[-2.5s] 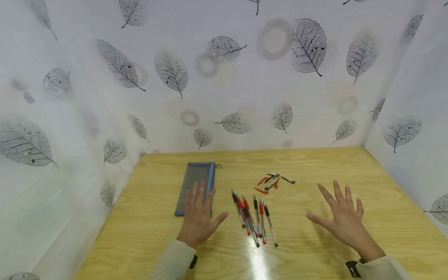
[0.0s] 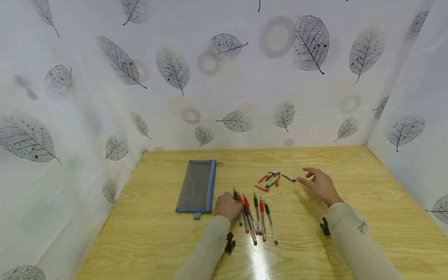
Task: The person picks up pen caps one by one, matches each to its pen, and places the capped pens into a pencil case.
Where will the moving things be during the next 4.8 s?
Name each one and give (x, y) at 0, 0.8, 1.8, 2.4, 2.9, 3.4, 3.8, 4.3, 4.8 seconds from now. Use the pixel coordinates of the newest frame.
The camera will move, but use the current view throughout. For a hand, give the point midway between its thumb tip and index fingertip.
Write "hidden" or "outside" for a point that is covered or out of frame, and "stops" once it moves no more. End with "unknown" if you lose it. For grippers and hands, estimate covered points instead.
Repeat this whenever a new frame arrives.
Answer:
clear pen cap with black clip: (288, 177) (288, 177) (288, 178) (289, 178) (286, 181) (273, 181) (264, 183) (257, 186) (253, 187)
left hand: (237, 205) (238, 203) (241, 199) (244, 199) (245, 200) stops
right hand: (300, 174) (294, 176) (291, 181) (293, 180) (289, 177) (277, 177) (266, 176) (258, 177) (254, 179)

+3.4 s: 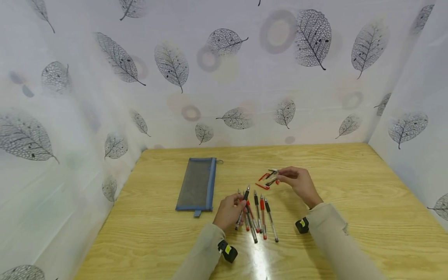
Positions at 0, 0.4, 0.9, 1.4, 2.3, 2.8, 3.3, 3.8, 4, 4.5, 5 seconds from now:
clear pen cap with black clip: (274, 179) (264, 181) (257, 184) (253, 185) (251, 187) (250, 189) (249, 192) (249, 193) (248, 192) (247, 190) (241, 190)
right hand: (278, 175) (266, 174) (258, 175) (255, 176) (252, 180) (251, 181) (250, 186) (249, 187) (249, 185) (247, 184) (242, 183)

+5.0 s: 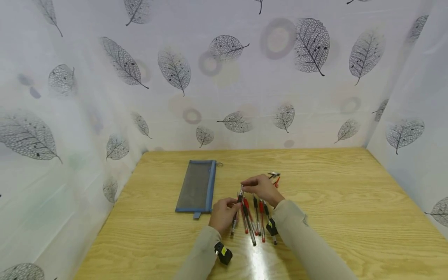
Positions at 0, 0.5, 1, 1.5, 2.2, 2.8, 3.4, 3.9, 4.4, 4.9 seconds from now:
clear pen cap with black clip: (241, 193) (232, 193) stops
left hand: (240, 204) (234, 205) (232, 205) (231, 204) (232, 201) (241, 205) (243, 209) (244, 213) (245, 213) (244, 204)
right hand: (241, 186) (232, 189) (231, 189) (231, 190) (236, 186) (256, 176) (268, 173) (272, 172) (272, 174) (268, 182)

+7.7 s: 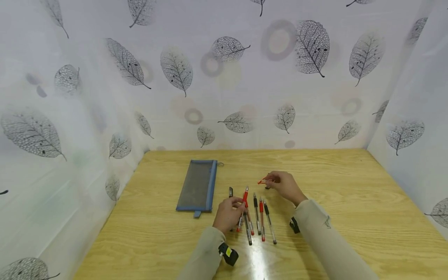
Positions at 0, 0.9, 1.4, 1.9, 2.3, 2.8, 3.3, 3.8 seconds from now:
clear pen cap with red clip: (264, 181) (259, 186) (256, 187) (254, 189) (253, 190) (252, 191) (252, 193) (252, 195)
right hand: (265, 182) (261, 177) (256, 179) (254, 180) (253, 182) (252, 183) (252, 185) (251, 187)

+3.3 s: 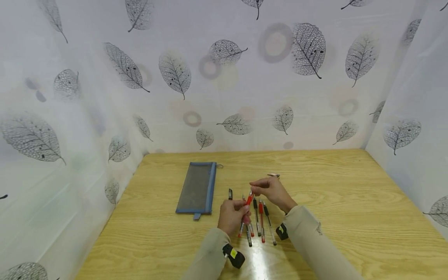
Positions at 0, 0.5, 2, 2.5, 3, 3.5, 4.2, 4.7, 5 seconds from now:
red gel pen: (246, 213) (245, 214) (245, 214) (243, 213) (242, 212) (240, 214) stops
clear pen cap with red clip: (251, 194) (251, 196) (251, 194) (249, 194) (245, 193) (241, 194) stops
left hand: (249, 205) (250, 206) (250, 205) (247, 202) (245, 206) (240, 208) (237, 208) stops
right hand: (251, 187) (251, 188) (250, 189) (248, 187) (245, 187) (240, 189) stops

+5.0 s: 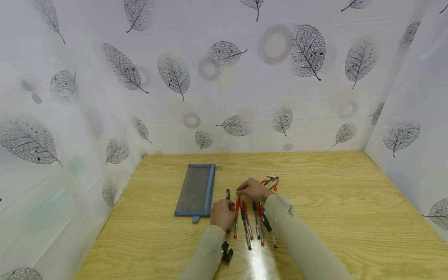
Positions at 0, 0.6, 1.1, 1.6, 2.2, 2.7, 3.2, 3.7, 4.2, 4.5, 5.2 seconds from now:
black gel pen: (246, 229) (246, 229) (246, 229) (246, 228) (250, 226) (253, 225) (253, 224) (252, 224) (250, 222) (248, 218) (247, 220)
red gel pen: (248, 219) (248, 219) (248, 219) (248, 219) (250, 218) (254, 218) stops
left hand: (236, 209) (241, 210) (242, 220) (243, 220) (249, 219) (250, 223) (252, 223) (253, 222) (251, 215) (249, 211) (248, 212)
right hand: (236, 192) (245, 184) (260, 178) (270, 177) (275, 176) (275, 177) (276, 177) (276, 177) (275, 181) (274, 182) (269, 186)

